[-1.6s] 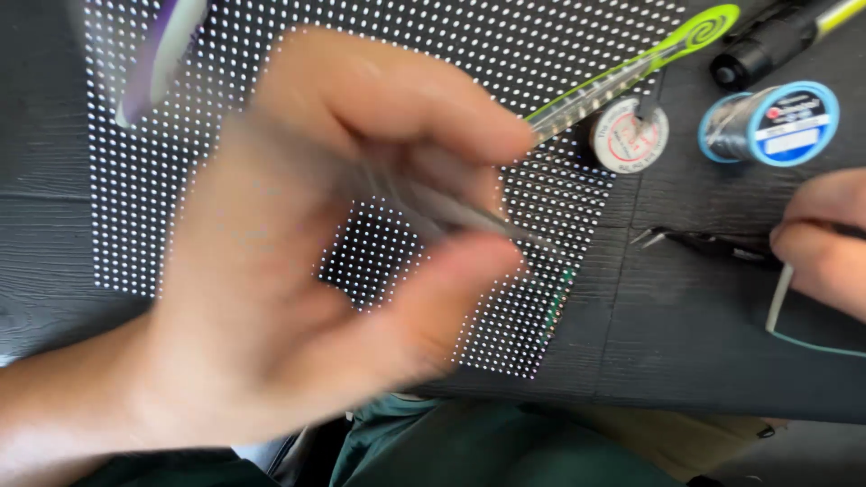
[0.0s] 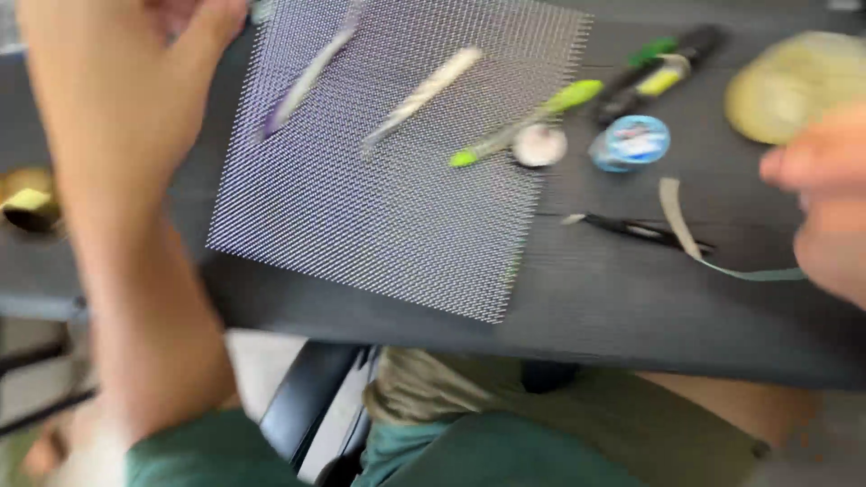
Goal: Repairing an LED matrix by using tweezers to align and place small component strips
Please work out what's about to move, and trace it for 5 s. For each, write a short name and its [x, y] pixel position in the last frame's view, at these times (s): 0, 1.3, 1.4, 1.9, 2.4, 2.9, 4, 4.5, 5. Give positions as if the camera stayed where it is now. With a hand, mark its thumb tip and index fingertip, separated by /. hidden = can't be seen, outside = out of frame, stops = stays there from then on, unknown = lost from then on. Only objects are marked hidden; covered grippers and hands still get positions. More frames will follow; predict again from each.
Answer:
silver perforated tweezers: [422, 97] [422, 97] [422, 97] [412, 164] [424, 228] [438, 221] [401, 245] hidden hidden
right hand: [795, 190]/[764, 189] [616, 310]/[632, 278] [605, 314]/[618, 286] [543, 370]/[515, 351] [504, 357]/[442, 347] [503, 357]/[446, 339] [515, 363]/[459, 353] [518, 361]/[454, 354] [510, 358]/[445, 349]

